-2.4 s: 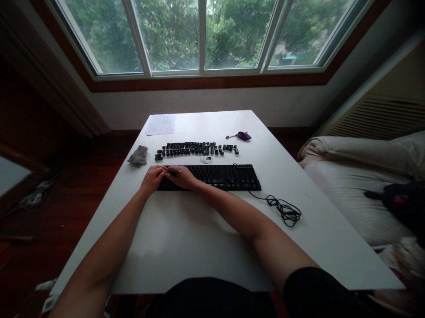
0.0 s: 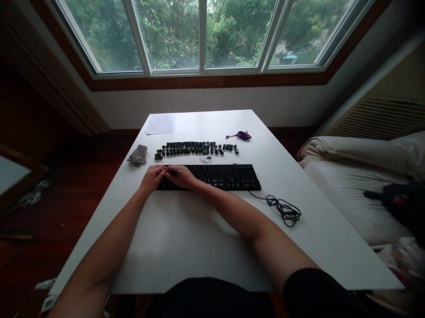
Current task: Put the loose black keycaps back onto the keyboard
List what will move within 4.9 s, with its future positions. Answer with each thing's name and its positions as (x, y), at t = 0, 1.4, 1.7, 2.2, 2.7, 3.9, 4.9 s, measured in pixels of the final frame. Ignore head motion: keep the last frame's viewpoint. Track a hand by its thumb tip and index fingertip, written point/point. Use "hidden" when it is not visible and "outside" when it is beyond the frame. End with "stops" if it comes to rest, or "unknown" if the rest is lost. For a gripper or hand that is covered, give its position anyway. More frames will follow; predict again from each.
small black brush-like tool with thin handle: (173, 172) (173, 172) (172, 172) (172, 173) (173, 172) (179, 165) (180, 164)

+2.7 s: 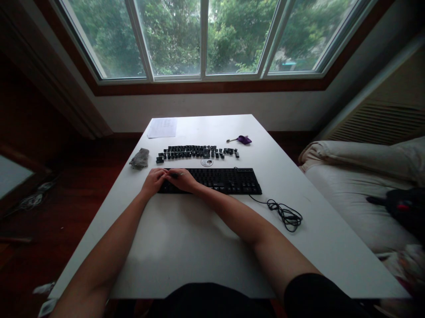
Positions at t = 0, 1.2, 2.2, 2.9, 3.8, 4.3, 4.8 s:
small black brush-like tool with thin handle: (174, 176) (180, 169) (181, 167) (182, 164) (179, 164) stops
right hand: (167, 178)/(166, 177) (171, 171)/(171, 172) (169, 172)/(172, 172) (175, 164)/(175, 167) stops

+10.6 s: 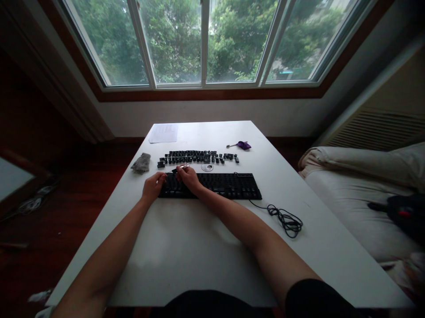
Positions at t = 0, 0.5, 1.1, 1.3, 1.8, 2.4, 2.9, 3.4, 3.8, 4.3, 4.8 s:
right hand: (177, 167)/(177, 172) (177, 167)/(177, 172) (177, 167)/(178, 172) (177, 167)/(177, 172) (176, 168)/(176, 173) (175, 169)/(175, 174) (173, 170)/(175, 174) (174, 171)/(174, 175) stops

